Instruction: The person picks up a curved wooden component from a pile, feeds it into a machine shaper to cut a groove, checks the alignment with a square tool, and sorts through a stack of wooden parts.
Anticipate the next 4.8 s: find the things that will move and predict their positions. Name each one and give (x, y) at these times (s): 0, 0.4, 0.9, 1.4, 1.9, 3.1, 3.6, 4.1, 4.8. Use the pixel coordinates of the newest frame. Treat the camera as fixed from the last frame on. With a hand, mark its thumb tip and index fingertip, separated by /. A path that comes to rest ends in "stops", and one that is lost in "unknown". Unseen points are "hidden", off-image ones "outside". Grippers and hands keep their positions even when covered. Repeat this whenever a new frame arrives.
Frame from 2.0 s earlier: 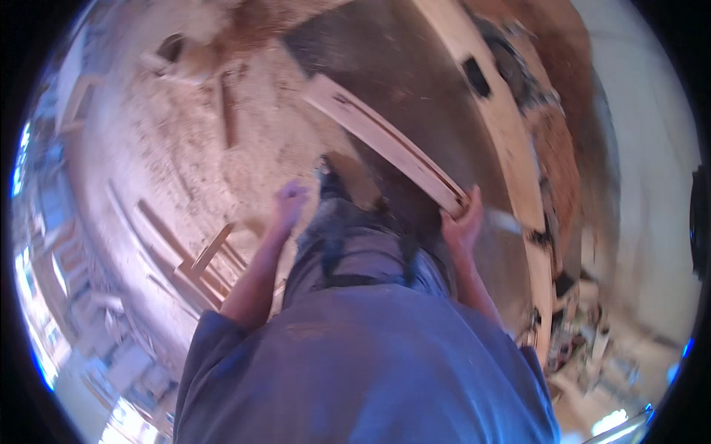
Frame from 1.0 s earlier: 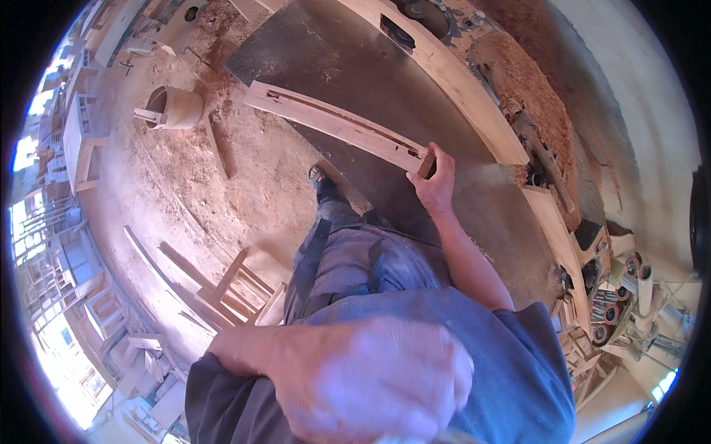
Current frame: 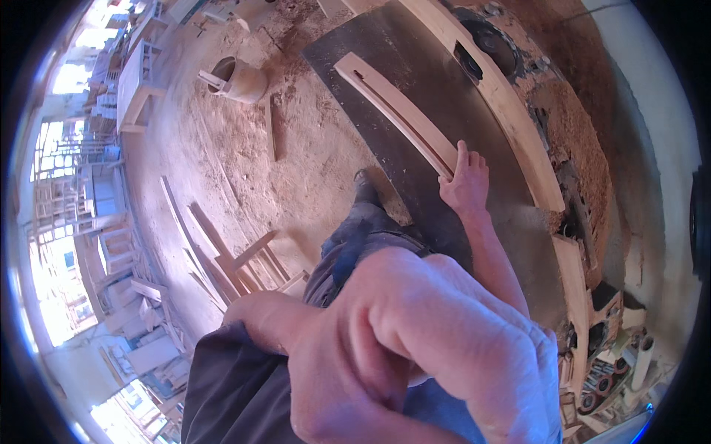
grooved curved wooden piece with mortises: (402, 111) (405, 92) (298, 81) (220, 122) (224, 149) (215, 162) (221, 158) (220, 167) (219, 176)
left hand: outside (361, 156)/(381, 114) (289, 79)/(312, 69) (196, 128)/(206, 109) (208, 155)/(220, 141) (204, 170)/(215, 153) (206, 156)/(209, 148) (209, 157)/(212, 151) (209, 164)/(212, 155)
right hand: (446, 178)/(460, 145) (442, 173)/(455, 153) (331, 133)/(335, 83) (267, 102)/(261, 68) (257, 92)/(241, 74) (214, 109)/(202, 103) (218, 94)/(205, 93) (212, 119)/(190, 123) (218, 139)/(194, 144)

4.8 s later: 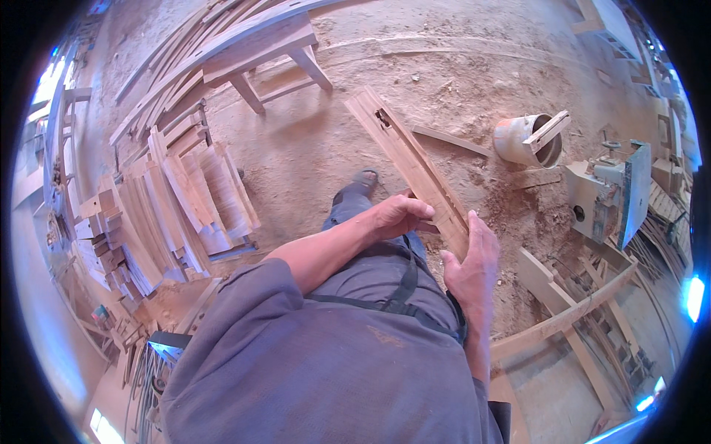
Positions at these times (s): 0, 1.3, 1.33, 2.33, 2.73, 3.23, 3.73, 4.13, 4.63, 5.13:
grooved curved wooden piece with mortises: (413, 169) (461, 183) (465, 180) (558, 163) (554, 144) stops
curved wooden piece with tenon: (116, 274) (116, 274) (116, 274) (116, 274) (116, 274) (116, 274) (116, 274) (116, 274) (116, 274) (99, 273)
left hand: (432, 212)/(447, 196) (452, 211)/(449, 194) (451, 210)/(448, 192) (440, 195)/(422, 178) (443, 197)/(422, 182) (469, 179)/(450, 165) (427, 194)/(419, 180) (297, 258)/(283, 249) (301, 291)/(297, 288) (274, 309)/(279, 308)
right hand: (447, 256)/(476, 212) (456, 245)/(471, 213) (457, 243)/(472, 213) (540, 167)/(543, 172) (524, 155)/(530, 160) (505, 177)/(504, 176) (486, 178)/(485, 173) (391, 169)/(389, 155) (162, 236)/(167, 228) (122, 257)/(124, 256)

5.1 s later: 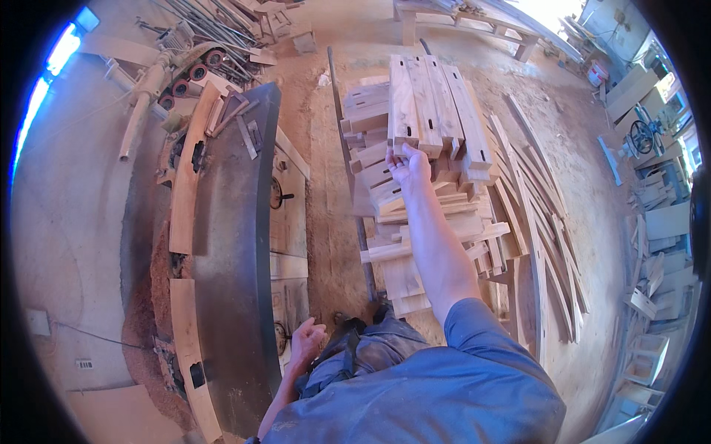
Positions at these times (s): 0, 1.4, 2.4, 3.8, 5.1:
curved wooden piece with tenon: (402, 103) (300, 267) (231, 308) (200, 317) (201, 324)
left hand: (319, 329)/(310, 318) (314, 256)/(313, 236) (255, 316)/(247, 288) (219, 329)/(231, 323) (224, 321)/(221, 317)
right hand: (404, 143)/(402, 143) (404, 327)/(381, 309) (344, 248)/(326, 229) (208, 255)/(208, 258) (199, 251)/(202, 250)

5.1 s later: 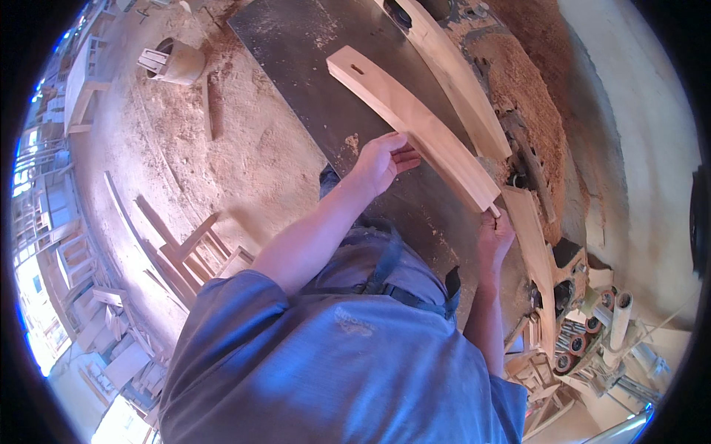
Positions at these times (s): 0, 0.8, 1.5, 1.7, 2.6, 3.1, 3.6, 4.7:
curved wooden piece with tenon: (420, 124) (420, 121) (236, 45) (242, 74) (243, 80) (404, 129) (395, 140) (391, 101)
left hand: (400, 134)/(410, 134) (401, 131)/(417, 130) (230, 35)/(215, 23) (181, 75)/(203, 60) (205, 84)/(204, 73) (422, 184)/(452, 169) (330, 128)/(311, 101) (341, 41)/(321, 34)
right hand: (486, 209)/(484, 207) (497, 215)/(502, 212) outside (427, 141)/(424, 135) (416, 199)/(412, 188) (502, 209)/(474, 188) (461, 225)/(466, 203) (449, 194)/(462, 167)

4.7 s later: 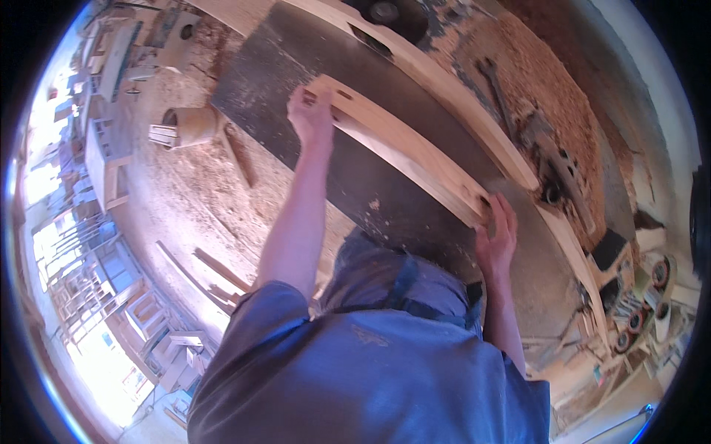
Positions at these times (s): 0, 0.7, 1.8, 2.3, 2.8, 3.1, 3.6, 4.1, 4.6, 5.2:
curved wooden piece with tenon: (400, 147) (403, 115) (398, 94) (403, 90) (404, 90) (394, 88) (382, 78) (356, 65) (331, 52) (321, 43)
left hand: (327, 92)/(305, 87) (317, 62)/(313, 59) (324, 47)/(319, 41) (328, 43)/(321, 36) (323, 42)/(314, 30) (315, 35)/(302, 21) (303, 23)/(292, 13) (278, 14)/(271, 3) (258, 9)/outside outside
right hand: (482, 226)/(490, 197) (460, 185)/(452, 174) (466, 168)/(456, 158) (466, 164)/(457, 152) (455, 152)/(449, 146) (442, 146)/(437, 143) (421, 131)/(423, 125) (393, 110)/(393, 104) (361, 84)/(361, 81) (343, 70)/(341, 68)

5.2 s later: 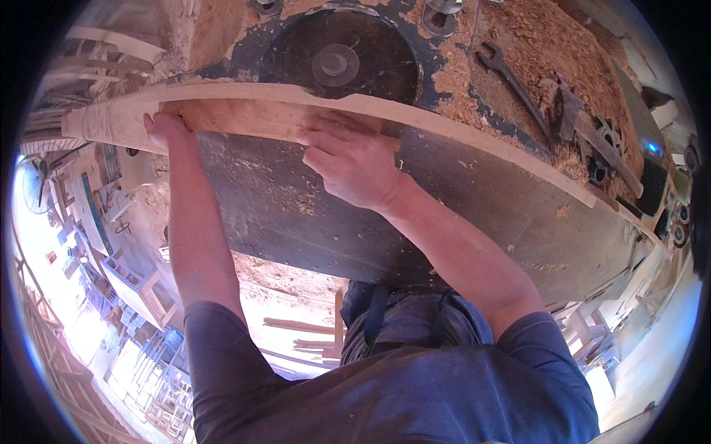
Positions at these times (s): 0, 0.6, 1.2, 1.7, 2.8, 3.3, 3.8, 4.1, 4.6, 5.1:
curved wooden piece with tenon: (267, 118) (260, 111) (237, 138) (238, 158) (452, 207) (449, 183) (490, 166) (479, 162) (440, 153) (375, 141)
left hand: (155, 113)/(168, 102) (181, 103)/(166, 122) (247, 116)/(197, 143) (228, 157)/(204, 149) (372, 218)/(343, 197) (363, 158)/(318, 150) (413, 143)/(374, 134) (383, 139)/(337, 131) (331, 131)/(282, 121) (259, 127)/(216, 120)
right hand: (321, 159)/(318, 160) (314, 150)/(305, 149) (293, 203)/(278, 196) (372, 271)/(360, 270) (545, 227)/(539, 218) (532, 228)/(535, 205) (557, 217)/(550, 211) (545, 213)/(540, 213) (515, 204)/(512, 205) (459, 192)/(459, 192)

